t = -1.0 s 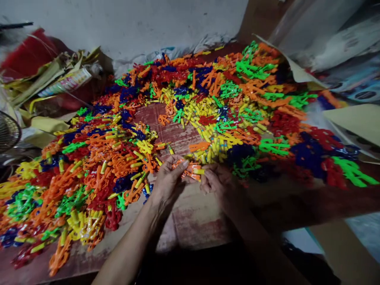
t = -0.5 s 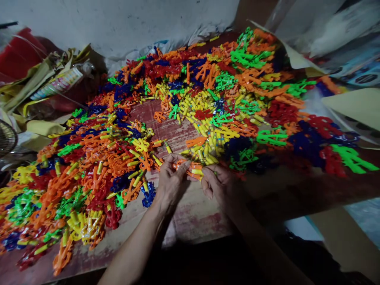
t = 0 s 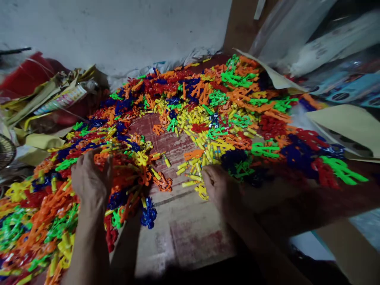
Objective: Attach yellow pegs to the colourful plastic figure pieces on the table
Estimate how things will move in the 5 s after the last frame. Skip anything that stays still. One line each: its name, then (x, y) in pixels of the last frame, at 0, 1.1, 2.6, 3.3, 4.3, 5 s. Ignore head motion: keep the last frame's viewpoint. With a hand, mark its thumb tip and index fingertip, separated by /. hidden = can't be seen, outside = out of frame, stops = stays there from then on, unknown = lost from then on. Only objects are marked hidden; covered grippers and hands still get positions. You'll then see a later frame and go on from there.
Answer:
green plastic figure: (172, 125) hidden (148, 147) (125, 142) stops
orange plastic figure: (164, 119) (164, 119) (164, 119) (164, 119) hidden (180, 163)
yellow peg: hidden (206, 159) (161, 160) hidden hidden hidden
right hand: (204, 173)/(201, 174) (207, 163)/(204, 156) (199, 176)/(200, 169) unknown

